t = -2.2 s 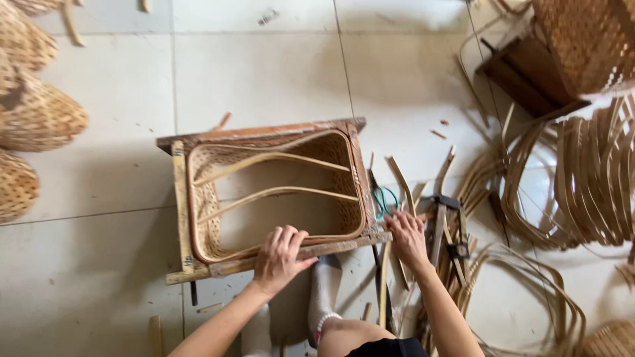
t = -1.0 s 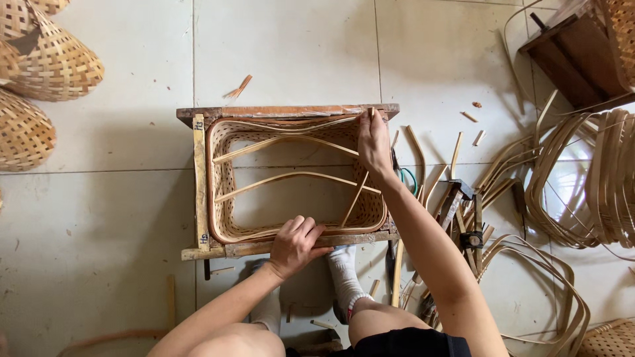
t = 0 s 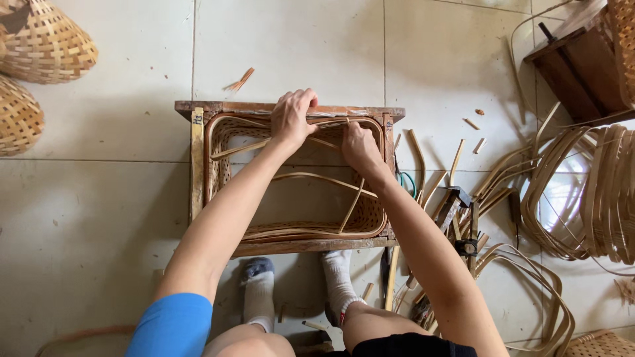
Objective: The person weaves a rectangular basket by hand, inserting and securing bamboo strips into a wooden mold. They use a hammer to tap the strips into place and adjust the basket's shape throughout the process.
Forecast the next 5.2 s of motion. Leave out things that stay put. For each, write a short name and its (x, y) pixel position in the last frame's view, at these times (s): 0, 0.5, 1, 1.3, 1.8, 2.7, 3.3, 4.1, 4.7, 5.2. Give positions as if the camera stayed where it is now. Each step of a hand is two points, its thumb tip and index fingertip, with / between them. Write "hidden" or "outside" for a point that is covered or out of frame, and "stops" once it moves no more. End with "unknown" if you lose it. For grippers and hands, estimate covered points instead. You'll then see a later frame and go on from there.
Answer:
short bamboo strip: (423, 169) (423, 169) (423, 169) (423, 161) (391, 159) (337, 188) (339, 178) stops
left hand: (315, 124)/(311, 106) (315, 123)/(309, 106) (307, 177)/(303, 170) (310, 257)/(305, 225) (304, 257)/(301, 232) (302, 124)/(302, 114) (300, 116)/(300, 117) (275, 126)/(278, 115) (274, 128)/(275, 119) (269, 137)/(273, 128)
right hand: (348, 127)/(351, 136) (346, 131)/(349, 135) (428, 134)/(427, 131) (428, 145)/(425, 138) (408, 92)/(393, 100) (333, 131)/(336, 134) (326, 136)/(329, 141) (297, 126)/(292, 94) (284, 130)/(288, 99) (282, 148)/(283, 114)

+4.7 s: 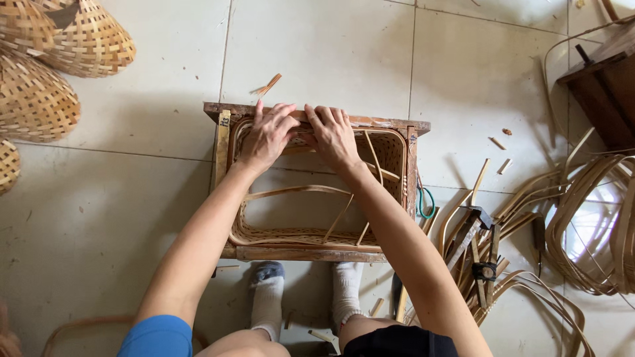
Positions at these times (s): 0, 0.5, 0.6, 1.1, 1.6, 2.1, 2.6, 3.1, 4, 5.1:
left hand: (293, 132)/(295, 124) (288, 141)/(293, 132) (290, 184)/(291, 170) (288, 257)/(285, 232) (291, 131)/(296, 121) (291, 132)/(296, 123) (292, 129)/(298, 122) (292, 128)/(295, 122) (295, 129)/(293, 124) (292, 125)/(288, 122)
right hand: (303, 135)/(309, 105) (301, 152)/(304, 119) (298, 198)/(300, 168) (307, 253)/(296, 231) (304, 132)/(303, 101) (303, 130)/(305, 103) (308, 129)/(306, 102) (308, 128)/(305, 103) (382, 133)/(385, 115) (326, 111)/(318, 111)

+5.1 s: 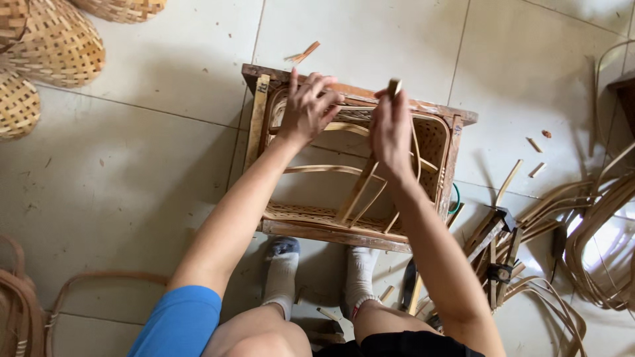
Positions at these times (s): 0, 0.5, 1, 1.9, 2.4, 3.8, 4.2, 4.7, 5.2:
short bamboo strip: (371, 164) (354, 165) (358, 169) (357, 164) (354, 173) stops
short bamboo strip: hidden hidden hidden hidden hidden hidden hidden (487, 227) (334, 173)
left hand: (340, 103)/(337, 100) (340, 101)/(335, 99) (338, 96)/(333, 99) (339, 96)/(335, 97) (308, 96)/(318, 89) (307, 108)/(302, 106) (308, 108)/(306, 104) (313, 107)/(309, 105) (313, 107)/(307, 106)
right hand: (388, 95)/(378, 94) (359, 110)/(355, 110) (346, 120)/(350, 126) (344, 119)/(347, 124) (326, 103)/(332, 71) (488, 187)/(494, 195) (466, 208)/(467, 210) (504, 161)/(504, 162) (341, 103)/(333, 108)

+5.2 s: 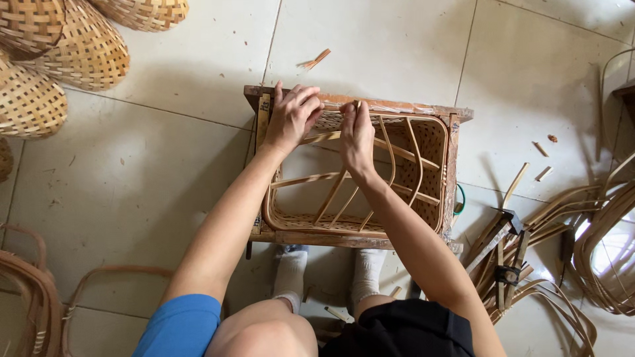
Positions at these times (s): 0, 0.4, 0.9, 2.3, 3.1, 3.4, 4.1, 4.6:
claw hammer: (489, 241) (489, 241) (489, 241) (506, 251) (289, 211) (291, 215) (290, 190) (354, 149)
left hand: (322, 109)/(317, 108) (320, 108)/(316, 108) (319, 106)/(315, 108) (261, 213)/(249, 184) (268, 223)/(255, 186) (262, 250)/(259, 187) (264, 224)/(254, 188) (278, 178)/(255, 131)
right hand: (350, 104)/(342, 110) (334, 110)/(333, 118) (333, 134)/(338, 130) (491, 260)/(498, 263) (333, 235)/(313, 205) (338, 246)/(316, 217) (331, 221)/(316, 196) (376, 181)/(371, 150)

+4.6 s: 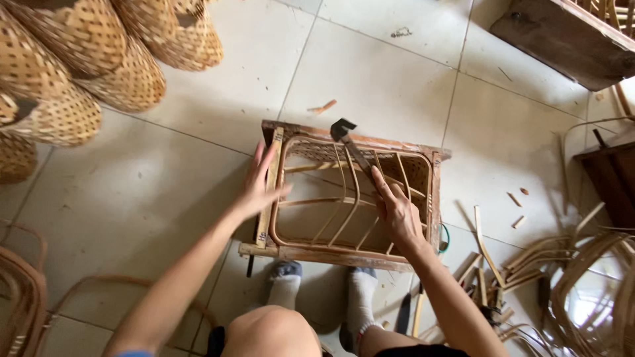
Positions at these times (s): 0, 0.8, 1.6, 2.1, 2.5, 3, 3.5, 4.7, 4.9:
claw hammer: (361, 162) (462, 217) (418, 297) (396, 286) (375, 279) (365, 271) (332, 265) (339, 160) (383, 152)
left hand: (293, 190)/(277, 149) (325, 140)/(330, 142) (325, 140)/(332, 138) (324, 138)/(329, 138) (325, 140)/(330, 139) (309, 168)/(316, 157) (271, 215)/(263, 198) (278, 209)/(263, 196) (282, 202)/(261, 177)
right hand: (377, 195)/(374, 167) (457, 252)/(468, 231) (425, 339)/(429, 313) (417, 329)/(413, 299) (400, 311)/(394, 283) (388, 298)/(388, 271) (369, 290)/(352, 264) (359, 188)/(355, 163) (395, 194)/(398, 169)

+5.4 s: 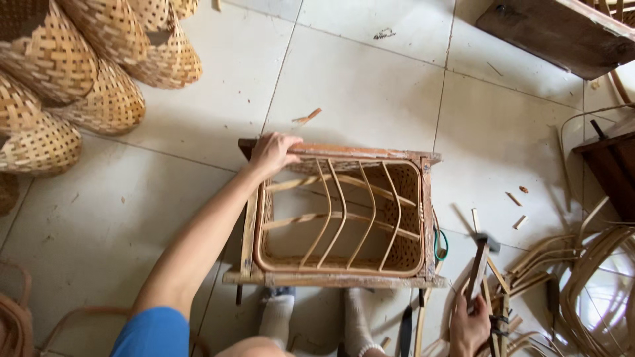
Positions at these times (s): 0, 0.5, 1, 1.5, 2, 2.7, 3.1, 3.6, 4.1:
wooden mold with woven basket: (339, 215) (355, 237) (354, 234) (349, 219) (347, 209) stops
claw hammer: (476, 273) (466, 284) (465, 283) (456, 284) stops
left hand: (301, 161)/(301, 141) (313, 193)/(317, 174) (312, 195)/(316, 172) (309, 165)/(310, 147) (309, 159)/(307, 154) (309, 151)/(304, 151) stops
right hand: (460, 291)/(481, 292) (452, 300)/(473, 300) (449, 301)/(470, 297) (466, 263)/(476, 253) (326, 178)/(329, 172) (322, 157)/(324, 160) (326, 153)/(323, 156) (314, 165)/(317, 170) (313, 172)/(318, 173)

